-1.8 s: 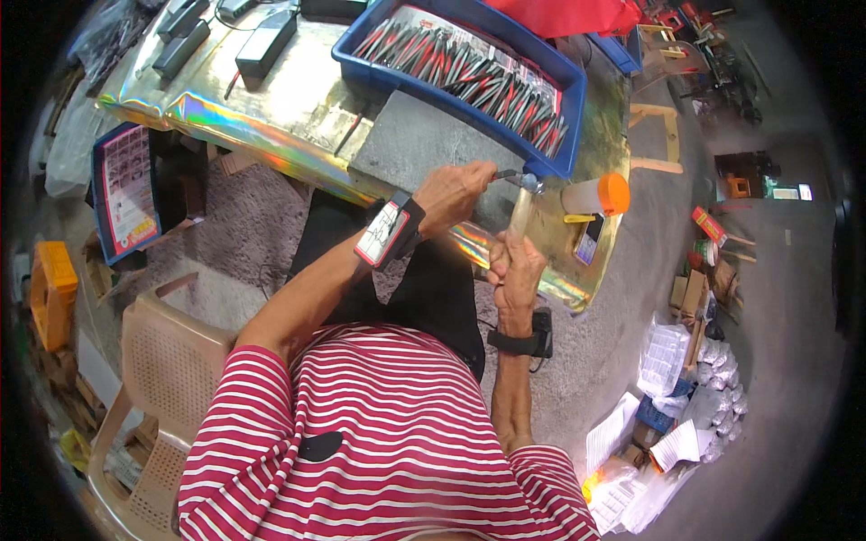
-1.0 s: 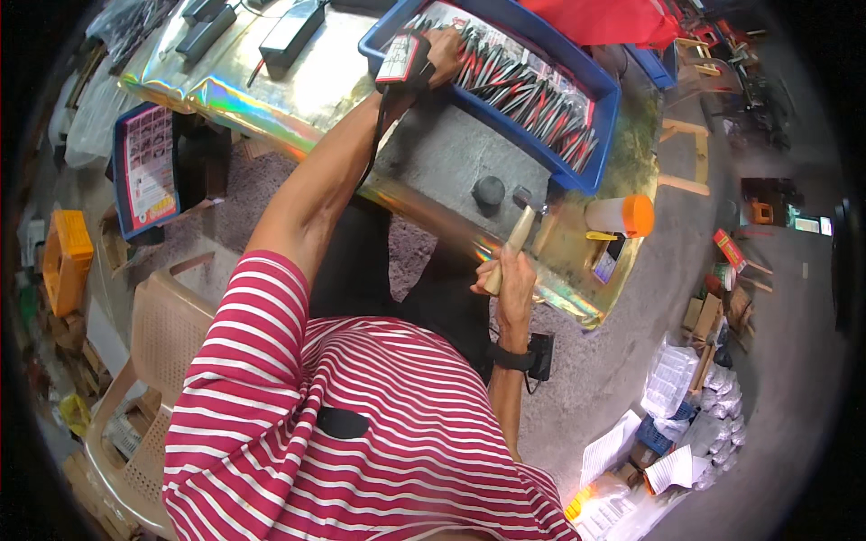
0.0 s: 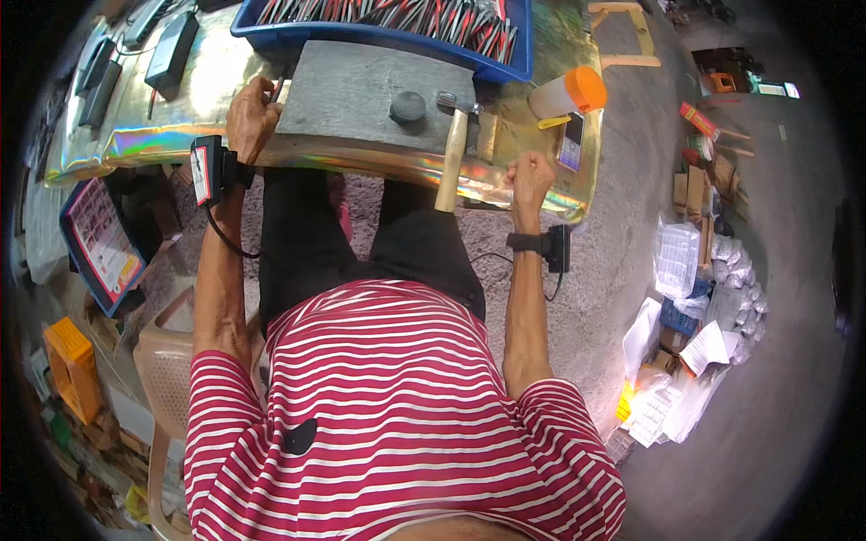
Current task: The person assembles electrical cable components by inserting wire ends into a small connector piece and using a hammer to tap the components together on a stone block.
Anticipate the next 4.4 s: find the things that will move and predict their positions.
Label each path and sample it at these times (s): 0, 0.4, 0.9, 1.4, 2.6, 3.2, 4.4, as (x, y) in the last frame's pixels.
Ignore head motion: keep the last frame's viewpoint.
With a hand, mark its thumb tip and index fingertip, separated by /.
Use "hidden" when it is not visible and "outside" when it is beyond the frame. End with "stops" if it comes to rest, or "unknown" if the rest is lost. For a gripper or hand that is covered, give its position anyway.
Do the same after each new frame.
red and black pen-shaped component: (277, 89) (274, 90) (248, 93) (301, 91) (350, 121) (338, 119) (361, 118)
left hand: (274, 103)/(270, 89) (265, 100)/(263, 86) (256, 98)/(254, 87) (323, 111)/(337, 100) (367, 115)/(384, 107) (359, 122)/(363, 106) (383, 122)/(385, 115)
right hand: (523, 151)/(515, 156) (519, 139)/(518, 144) (517, 140)/(523, 149) (526, 146)/(525, 153) (437, 125)/(432, 123) (422, 134)/(425, 135) (409, 154)/(400, 135)

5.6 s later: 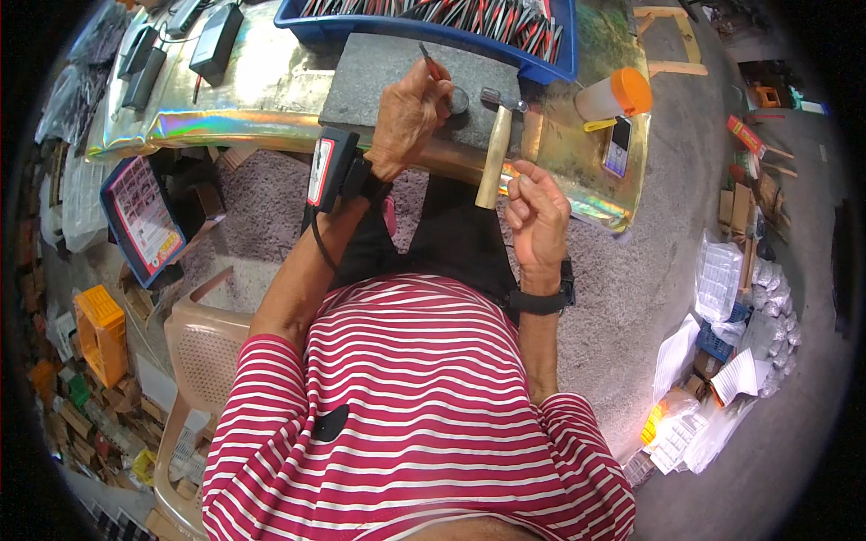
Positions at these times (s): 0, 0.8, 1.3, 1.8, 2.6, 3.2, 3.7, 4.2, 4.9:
wooden-handled hammer: (495, 151) (495, 151) (495, 151) (495, 151) (495, 150) (505, 138) (550, 120) (535, 123) (582, 115)
red and black pen-shaped component: (434, 69) (432, 69) (429, 69) (429, 69) (455, 75) (471, 84) (480, 85) stops
left hand: (448, 85)/(447, 83) (449, 85)/(446, 85) (447, 84)/(444, 84) (448, 84)/(443, 85) (456, 93)/(453, 86) (456, 101)/(460, 92) (460, 102)/(468, 90) (459, 109)/(471, 92) (470, 101)/(469, 89)
right hand: (527, 178)/(520, 165) (514, 179)/(508, 168) (510, 173)/(499, 172) (507, 171)/(492, 171) (495, 170)/(485, 174) (498, 158)/(488, 158) (552, 156)/(553, 147) (559, 158)/(563, 154) (566, 154)/(574, 158)

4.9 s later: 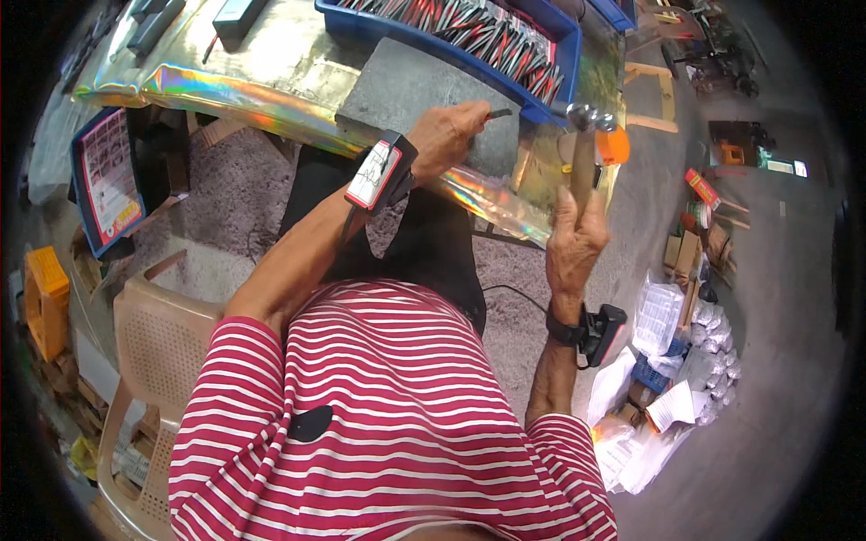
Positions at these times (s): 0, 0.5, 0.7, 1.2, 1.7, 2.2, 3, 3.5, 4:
wooden-handled hammer: (583, 162) (500, 171) (492, 168) (483, 182) stops
red and black pen-shaped component: (492, 115) (431, 90) (424, 93) (403, 60) hidden hidden hidden hidden outside
left hand: (477, 128)/(480, 117) (455, 101)/(457, 108) (441, 92)/(452, 105) (430, 63)/(432, 75) (404, 1)/(393, 3) (389, 0)/(389, 0) (371, 3)/(373, 1) (361, 1)/(359, 2) outside
right hand: (558, 191)/(563, 196) (495, 184)/(481, 192) (488, 182)/(473, 192) (506, 196)/(474, 198) (465, 228)/(455, 230) (463, 223)/(458, 229) (459, 225)/(451, 229) (457, 224)/(447, 232) (454, 222)/(452, 239)

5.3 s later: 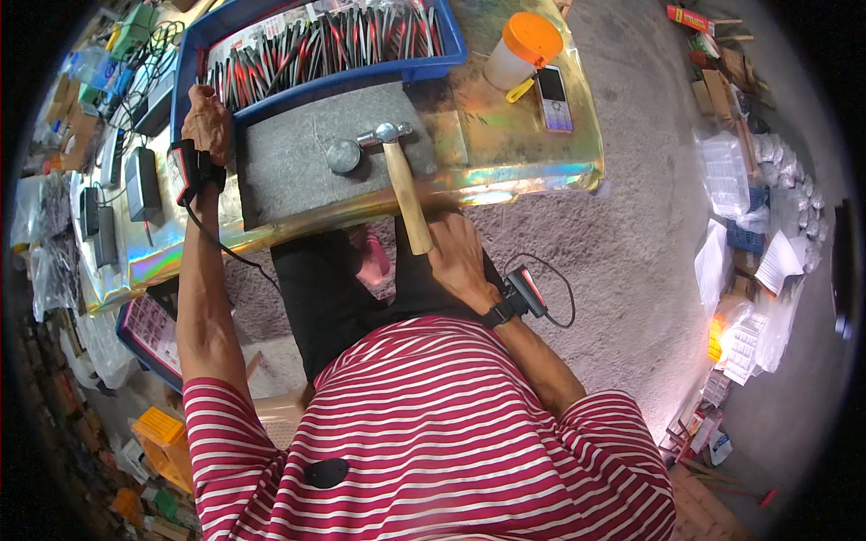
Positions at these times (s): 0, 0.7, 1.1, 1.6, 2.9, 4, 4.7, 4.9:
red and black pen-shaped component: (202, 70) (199, 91) (198, 93) (198, 88) (199, 87) hidden hidden hidden
right hand: (429, 245)/(435, 226) (482, 142)/(487, 117) (488, 144)/(496, 117) (479, 148)/(484, 118) (502, 136)/(509, 114) (528, 140)/(529, 121) (506, 137)/(510, 120) (497, 134)/(508, 119)

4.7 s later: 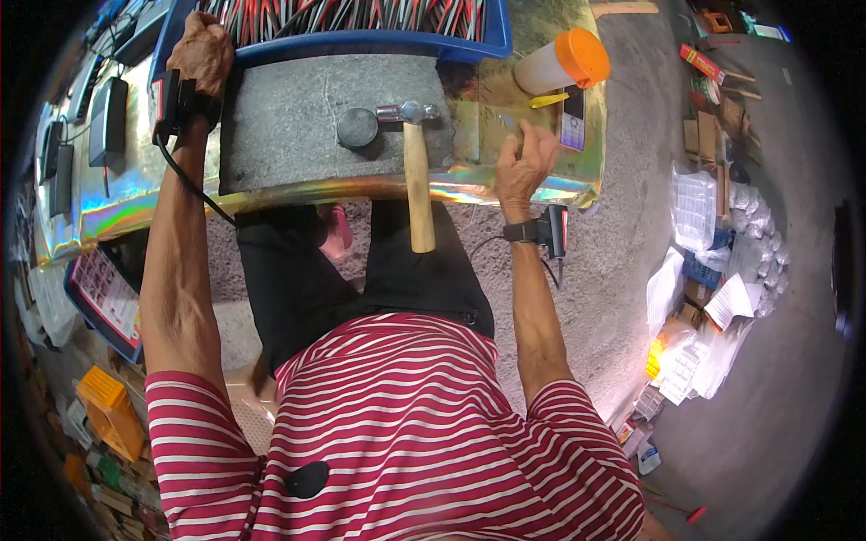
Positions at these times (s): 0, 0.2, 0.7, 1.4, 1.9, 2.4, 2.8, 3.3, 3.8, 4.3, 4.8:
right hand: (516, 139)/(524, 123) (507, 134)/(522, 122) (508, 124)/(524, 120) (501, 117)/(526, 118) stops

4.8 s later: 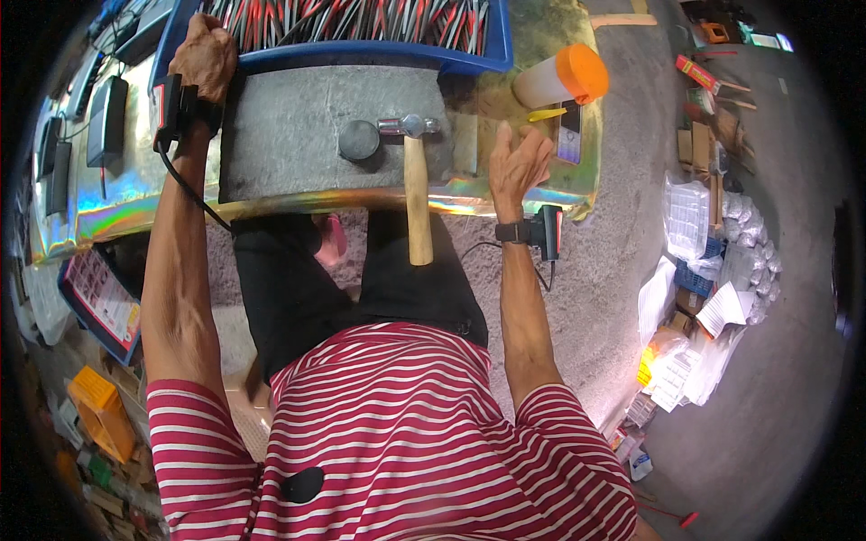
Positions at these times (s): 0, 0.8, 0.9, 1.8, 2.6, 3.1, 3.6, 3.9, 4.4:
right hand: (501, 129)/(524, 131) (491, 130)/(500, 114) (494, 130)/(504, 113) (482, 137)/(482, 119) (511, 141)/(513, 127) (509, 138)/(516, 133) (498, 129)/(510, 130) (498, 123)/(500, 111) (497, 130)/(497, 121)

